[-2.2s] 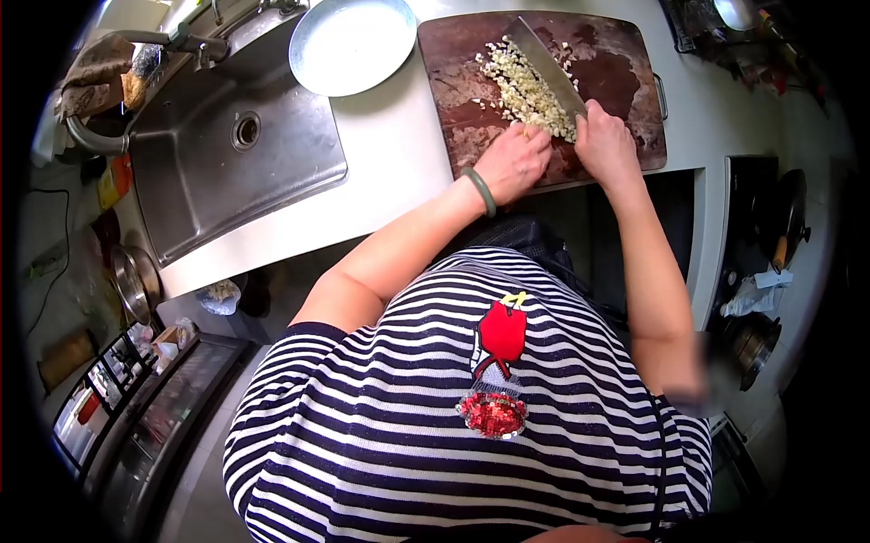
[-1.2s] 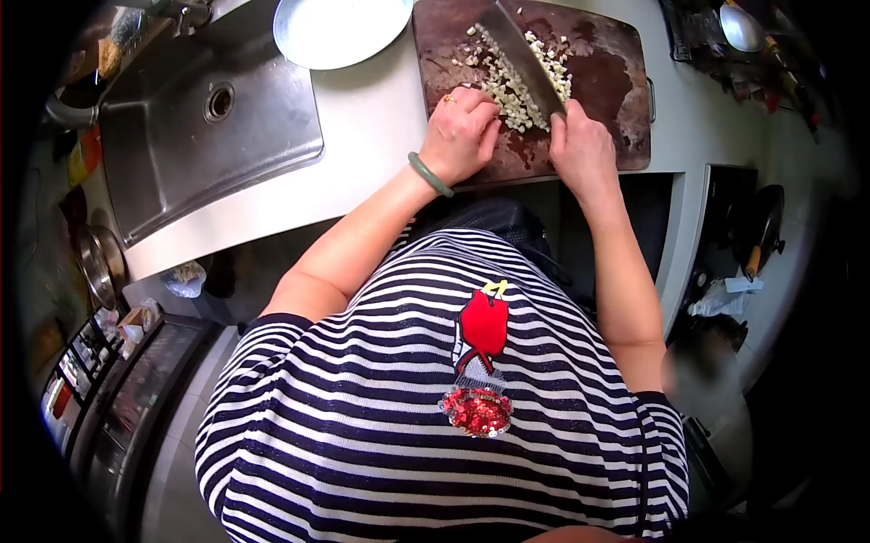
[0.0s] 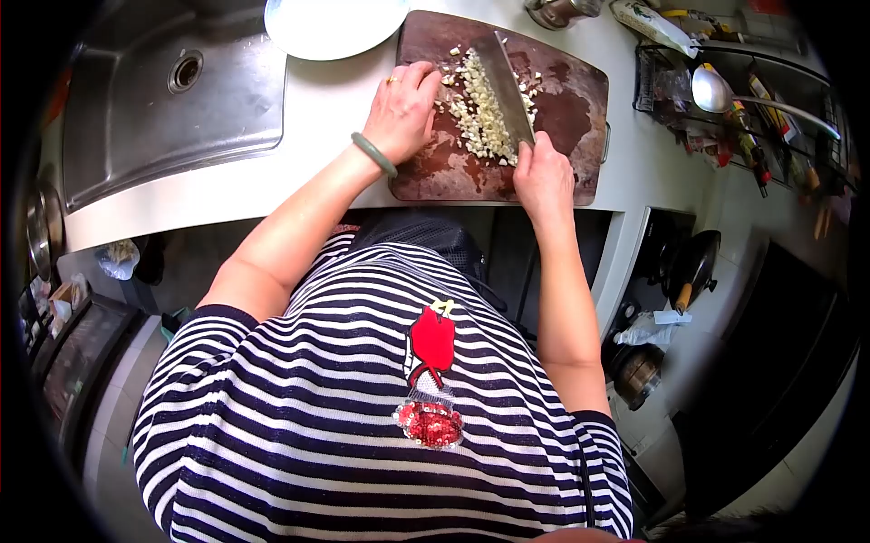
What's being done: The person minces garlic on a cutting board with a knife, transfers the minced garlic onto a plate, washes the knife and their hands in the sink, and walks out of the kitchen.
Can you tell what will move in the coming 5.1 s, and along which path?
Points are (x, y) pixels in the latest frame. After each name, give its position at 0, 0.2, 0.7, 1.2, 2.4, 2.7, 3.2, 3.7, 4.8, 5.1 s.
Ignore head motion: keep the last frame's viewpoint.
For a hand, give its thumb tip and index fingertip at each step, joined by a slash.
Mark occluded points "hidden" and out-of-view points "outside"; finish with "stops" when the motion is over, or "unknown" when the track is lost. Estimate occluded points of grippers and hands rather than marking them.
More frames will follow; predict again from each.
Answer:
steel kitchen cleaver: (506, 90) (491, 92) (473, 97) (534, 95) (506, 98) (565, 92) (521, 97) (518, 96) (520, 97) (505, 99)
pile of minced garlic: (485, 105) (485, 105) (485, 105) (491, 110) (502, 116) stops
left hand: (429, 104)/(436, 78) (436, 98)/(444, 85) (422, 96)/(426, 78) (451, 62)/(459, 45) (443, 110)/(455, 87) (465, 122)/(478, 105) (455, 124)/(470, 110) (456, 126)/(474, 120) (452, 126)/(461, 117) (450, 125)/(459, 115)
right hand: (524, 145)/(534, 146) (510, 146)/(521, 148) (498, 156)/(507, 158) (541, 152)/(548, 157) (529, 152)/(536, 153) (574, 141)/(582, 147) (542, 150)/(551, 152) (537, 152)/(547, 156) (539, 150)/(548, 154) (530, 153)/(539, 155)

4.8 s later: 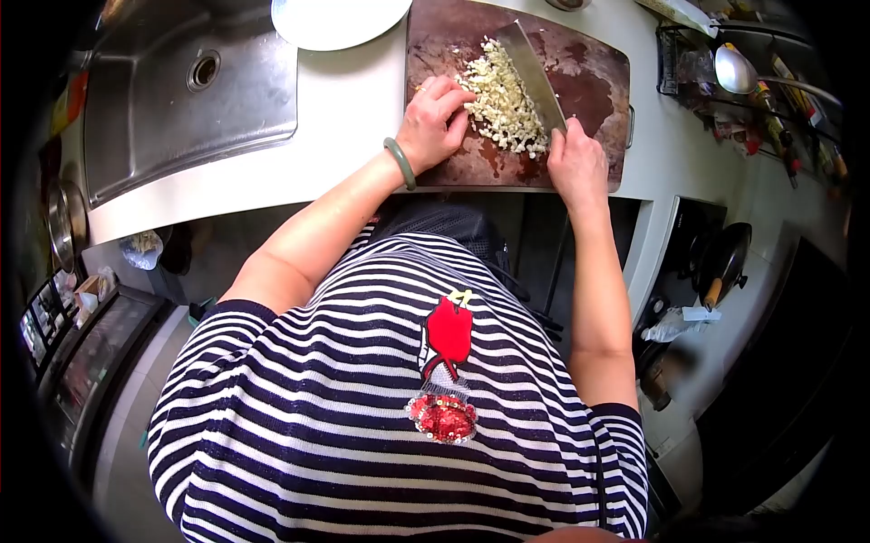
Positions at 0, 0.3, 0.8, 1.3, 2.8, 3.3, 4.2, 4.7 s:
steel kitchen cleaver: (533, 77) (517, 79) (493, 88) (502, 77) (487, 91) (529, 77) (524, 78) (557, 78)
left hand: (463, 108)/(471, 98) (461, 107)/(470, 97) (455, 104)/(463, 94) (453, 102)/(461, 94) (457, 105)/(464, 73) (464, 124)/(480, 104) (477, 110)/(495, 104) (524, 188)/(525, 178)
right hand: (556, 131)/(566, 136) (546, 134)/(556, 136) (525, 142)/(536, 143) (531, 135)/(541, 137) (522, 147)/(530, 143) (551, 133)/(559, 133) (549, 136)/(558, 137) (575, 130)/(584, 134)

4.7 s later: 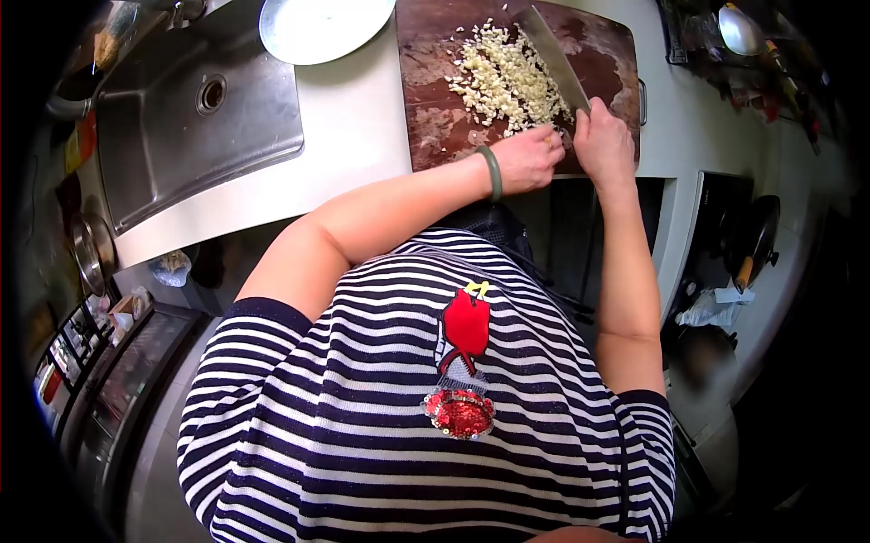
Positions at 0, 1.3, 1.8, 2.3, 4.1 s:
steel kitchen cleaver: (555, 58) (502, 68) (499, 69) (495, 68) (463, 92)
left hand: (535, 176)/(536, 166) (434, 96)/(444, 76) (449, 131)/(447, 123) (458, 118)/(467, 97) (449, 128)/(452, 126)
right hand: (580, 111)/(591, 114) (541, 125)/(552, 125) (539, 125)/(550, 127) (533, 122)/(544, 120) (510, 143)/(522, 144)

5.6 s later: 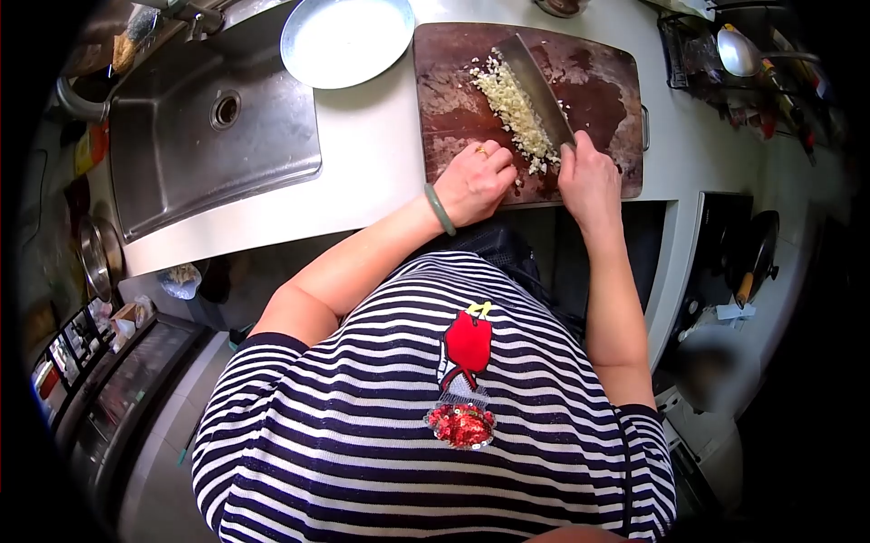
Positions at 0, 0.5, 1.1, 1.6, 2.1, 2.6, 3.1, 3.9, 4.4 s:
steel kitchen cleaver: (537, 91) (513, 104) (548, 88) (531, 93) (518, 100) (558, 93) (530, 96) (505, 107) (497, 107)
left hand: (503, 187)/(512, 175) (482, 156)/(485, 147) (491, 170)/(493, 164) (484, 128)/(480, 121) (473, 130)/(467, 123) (471, 133)/(467, 126) (477, 135)/(473, 128) (471, 146)/(462, 141) (460, 143)/(456, 134)
right hand: (563, 148)/(572, 147) (549, 157)/(558, 154) (572, 139)/(582, 140) (561, 144)/(570, 145) (555, 151)/(564, 147) (582, 143)/(590, 142) (560, 145)/(570, 144) (543, 158)/(554, 156) (533, 159)/(543, 157)

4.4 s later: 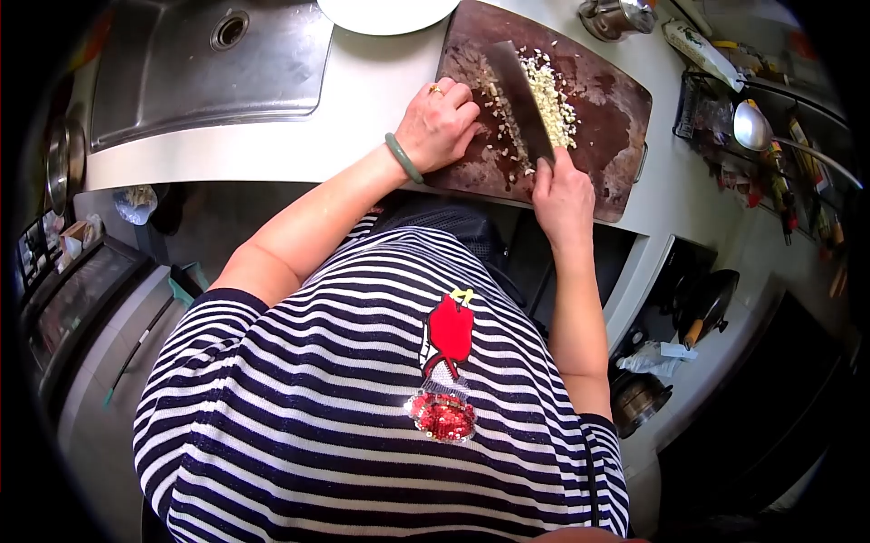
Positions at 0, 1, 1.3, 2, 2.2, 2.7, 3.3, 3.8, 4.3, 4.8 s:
steel kitchen cleaver: (521, 100) (506, 107) (503, 104) (487, 113) (491, 110) (482, 116) (562, 106) (558, 109) (575, 102) (560, 104)
left hand: (473, 124)/(472, 115) (454, 119)/(454, 107) (455, 119)/(457, 107) unknown
right hand: (541, 160)/(550, 161) (535, 167)/(543, 165) (531, 168)/(541, 169) (519, 173)/(529, 171) (521, 172)/(531, 170) (518, 174)/(527, 175) (572, 164)/(580, 166) (573, 166)/(581, 166) (583, 161)/(592, 164) (574, 163)/(583, 165)

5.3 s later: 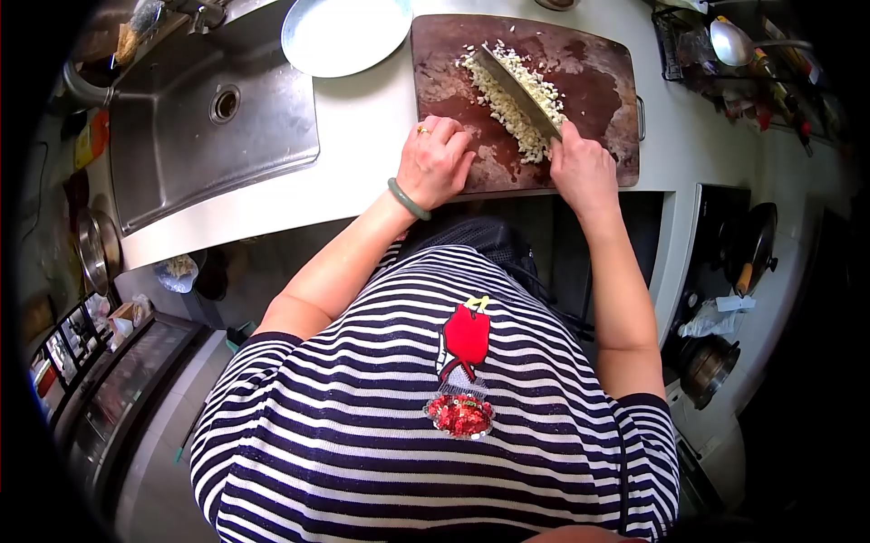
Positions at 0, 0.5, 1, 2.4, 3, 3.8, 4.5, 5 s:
steel kitchen cleaver: (519, 92) (544, 78) (523, 81) (531, 96) (513, 94) (501, 95) (519, 94) (523, 81)
left hand: (468, 152)/(469, 138) (468, 151)/(469, 137) (468, 145)/(469, 132) (470, 149)/(471, 136) (469, 151)/(470, 139) (467, 153)/(466, 139) (476, 183)/(475, 177) (478, 100)/(484, 97)
right hand: (556, 141)/(566, 141) (573, 128)/(584, 131) (560, 131)/(568, 129) (567, 144)/(577, 147) (552, 144)/(563, 144) (543, 145)/(553, 145) (553, 143)/(561, 143) (558, 130)/(569, 131)

